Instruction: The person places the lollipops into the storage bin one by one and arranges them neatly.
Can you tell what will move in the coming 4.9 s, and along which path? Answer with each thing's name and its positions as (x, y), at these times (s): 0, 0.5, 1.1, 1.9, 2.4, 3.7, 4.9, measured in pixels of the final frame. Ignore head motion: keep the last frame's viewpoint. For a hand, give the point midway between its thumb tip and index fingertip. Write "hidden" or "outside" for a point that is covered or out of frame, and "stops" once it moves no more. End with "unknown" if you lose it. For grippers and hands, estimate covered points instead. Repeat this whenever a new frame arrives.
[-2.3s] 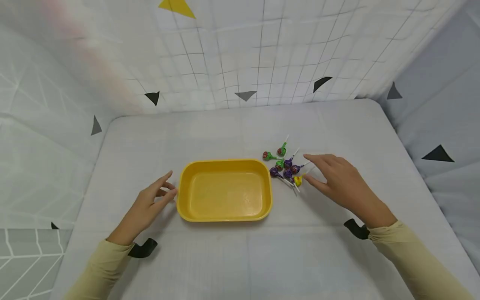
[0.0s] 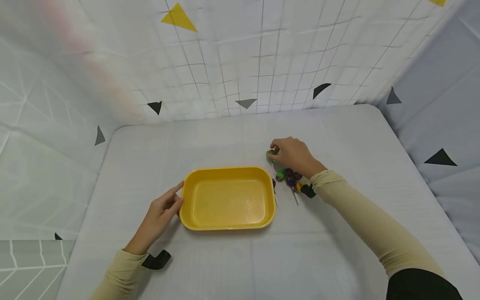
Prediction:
green-wrapped lollipop: (271, 157) (272, 157) (270, 157) (269, 154) (261, 157) (230, 176) (205, 193)
right hand: (275, 154) (275, 156) (276, 153) (275, 149) (266, 153) (235, 171) (210, 188)

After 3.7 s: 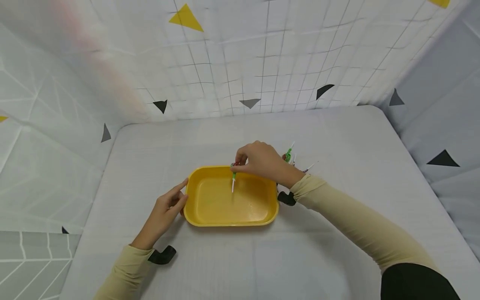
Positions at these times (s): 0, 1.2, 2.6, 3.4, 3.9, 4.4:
green-wrapped lollipop: (234, 174) (209, 191) (199, 195) stops
right hand: (239, 169) (214, 185) (203, 190) stops

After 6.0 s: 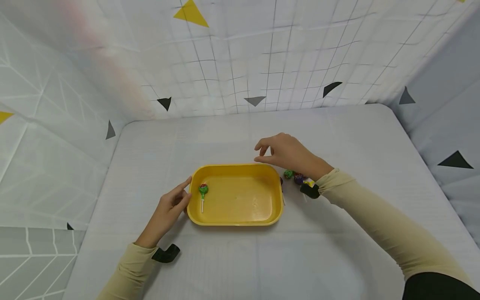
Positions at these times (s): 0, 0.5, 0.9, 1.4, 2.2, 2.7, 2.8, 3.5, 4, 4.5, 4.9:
green-wrapped lollipop: (293, 154) (293, 153) (293, 153) (292, 148) (290, 150) (291, 144) (291, 143) (280, 146) (278, 148) (275, 148) (271, 151)
right hand: (260, 157) (287, 154) (295, 156) (293, 151) (294, 152) (294, 145) (295, 143) (286, 144) (283, 146) (279, 147) (275, 149)

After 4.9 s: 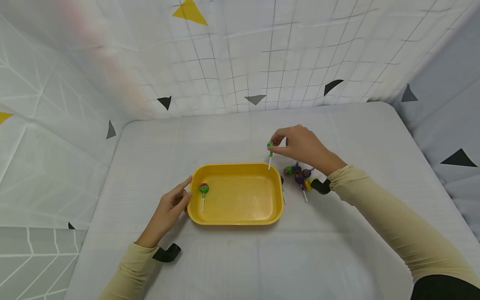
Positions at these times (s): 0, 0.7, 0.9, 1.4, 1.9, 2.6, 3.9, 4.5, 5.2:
green-wrapped lollipop: (271, 150) (258, 159) (255, 161) (246, 167) (238, 173) (230, 176) (217, 189) (213, 192) (212, 192)
right hand: (275, 148) (262, 158) (259, 159) (250, 164) (241, 170) (234, 173) (221, 186) (217, 189) (215, 189)

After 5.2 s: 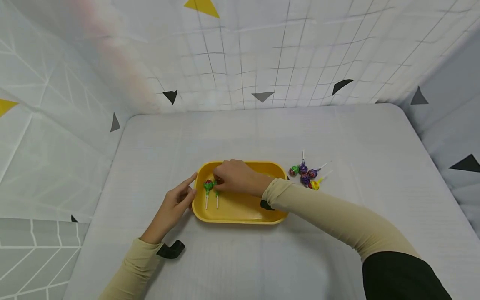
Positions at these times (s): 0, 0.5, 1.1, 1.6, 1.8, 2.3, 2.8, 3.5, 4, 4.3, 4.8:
right hand: (221, 187) (221, 187) (222, 186) (222, 186) (222, 187) (222, 186) (222, 180) (241, 161) (260, 158) (269, 158) (283, 161)

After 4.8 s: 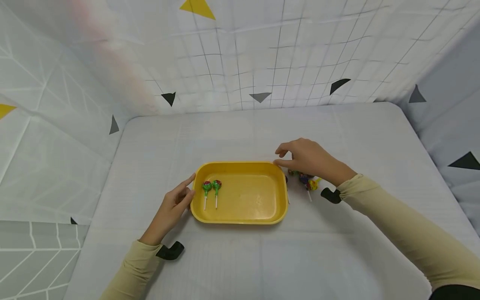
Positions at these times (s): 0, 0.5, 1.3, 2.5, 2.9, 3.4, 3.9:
green-wrapped lollipop: (292, 172) (294, 169) (294, 168) (285, 150) stops
right hand: (281, 160) (295, 170) (295, 173) (286, 151) (291, 149) stops

